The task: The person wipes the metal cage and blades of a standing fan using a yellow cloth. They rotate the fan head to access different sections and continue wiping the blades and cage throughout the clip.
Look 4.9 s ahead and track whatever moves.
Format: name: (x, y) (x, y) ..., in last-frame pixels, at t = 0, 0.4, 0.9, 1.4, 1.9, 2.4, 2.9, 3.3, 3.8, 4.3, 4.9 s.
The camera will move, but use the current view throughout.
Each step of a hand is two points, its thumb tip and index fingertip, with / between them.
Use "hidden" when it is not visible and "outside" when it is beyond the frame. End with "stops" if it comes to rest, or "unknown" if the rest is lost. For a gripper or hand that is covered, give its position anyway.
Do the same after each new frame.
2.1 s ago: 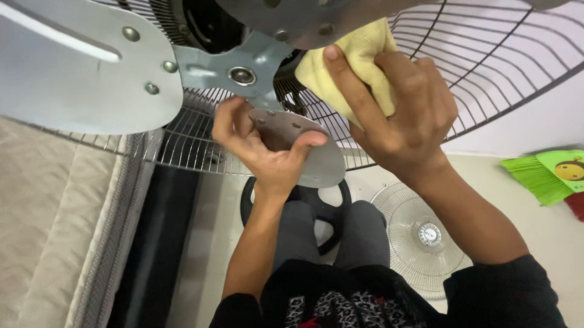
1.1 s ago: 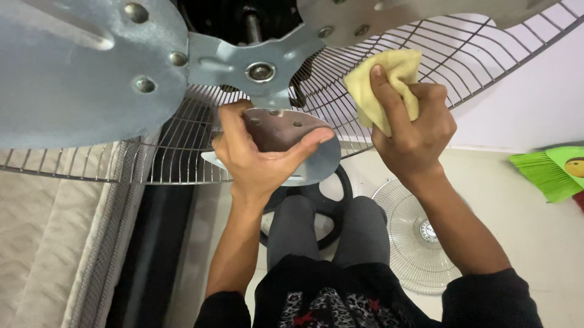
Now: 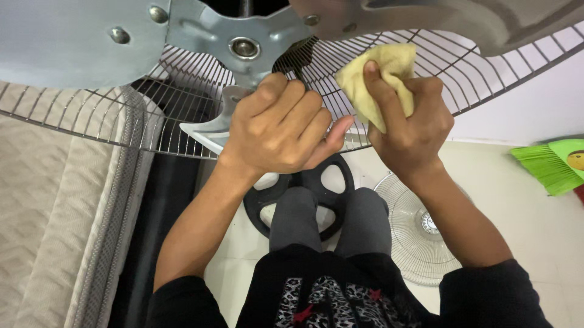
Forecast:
yellow cloth: (376, 82) (377, 90) (375, 119) (353, 99) (349, 101) (348, 115) (360, 138) (362, 94) (357, 87) (365, 124) (365, 144)
metal three-blade fan propeller: (244, 48) (250, 44) (254, 40) (246, 45) (271, 45) (258, 48) (272, 32) (269, 28) (274, 27) (282, 23) (283, 33)
left hand: (339, 113)/(309, 120) (340, 112)/(306, 119) (345, 114)/(304, 117) (328, 130)/(280, 94) (320, 131)/(280, 93) (319, 136)/(273, 95) (329, 135)/(285, 90) (326, 138)/(281, 96) (333, 149)/(285, 98) (327, 149)/(284, 99) (325, 147)/(290, 103)
right hand: (378, 98)/(372, 70) (374, 112)/(374, 76) (365, 137)/(370, 106) (344, 115)/(347, 82) (349, 119)/(340, 82) (349, 135)/(346, 97) (357, 160)/(359, 122) (354, 114)/(362, 72) (356, 105)/(355, 67) (364, 145)/(364, 102) (366, 156)/(369, 117)

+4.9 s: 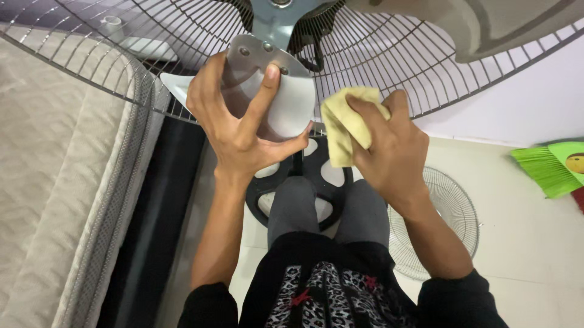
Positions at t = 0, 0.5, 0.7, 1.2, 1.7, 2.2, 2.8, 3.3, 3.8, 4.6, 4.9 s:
yellow cloth: (349, 121) (341, 69) (348, 83) (347, 120) (349, 124) (338, 67) (345, 95) (344, 122) (327, 117) (323, 142) (325, 146)
metal three-blade fan propeller: (280, 7) (285, 8) (289, 8) (285, 8) (276, 3) (294, 1) (304, 2) outside stops
left hand: (311, 121)/(276, 69) (317, 133)/(277, 72) (317, 129)/(280, 74) (314, 128)/(276, 73) (305, 123)/(270, 75) (312, 137)/(275, 76) (307, 151)/(275, 74) (328, 180)/(315, 154) (331, 142)/(297, 113) (317, 157)/(286, 116) (323, 153)/(310, 128)
right hand: (349, 134)/(354, 95) (343, 90)/(336, 49) (354, 106)/(344, 59) (352, 142)/(346, 101) (348, 136)/(348, 100) (340, 95)/(332, 48) (347, 124)/(345, 77) (343, 138)/(347, 99) (336, 166)/(331, 131) (332, 157)/(339, 111) (337, 155)/(340, 119)

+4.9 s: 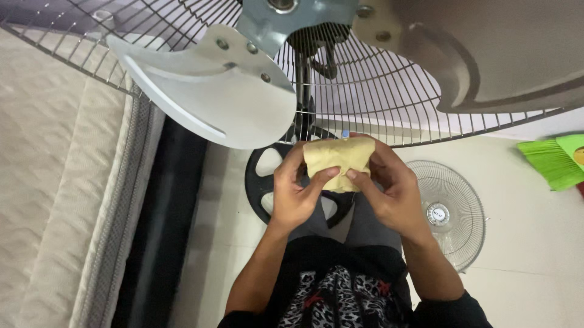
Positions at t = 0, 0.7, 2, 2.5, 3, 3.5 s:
yellow cloth: (339, 162) (328, 141) (347, 68) (346, 74) (344, 107) (383, 94)
metal three-blade fan propeller: (283, 6) (283, 6) outside outside outside outside
left hand: (337, 169)/(324, 143) (356, 156)/(305, 127) (359, 81)/(337, 44) (357, 95)/(338, 50) (355, 129)/(339, 91) (389, 123)/(373, 71)
right hand: (352, 173)/(356, 135) (346, 188)/(365, 134) (497, 50)/outside (458, 59)/(542, 38) (454, 63)/(538, 44) (457, 70)/(539, 52)

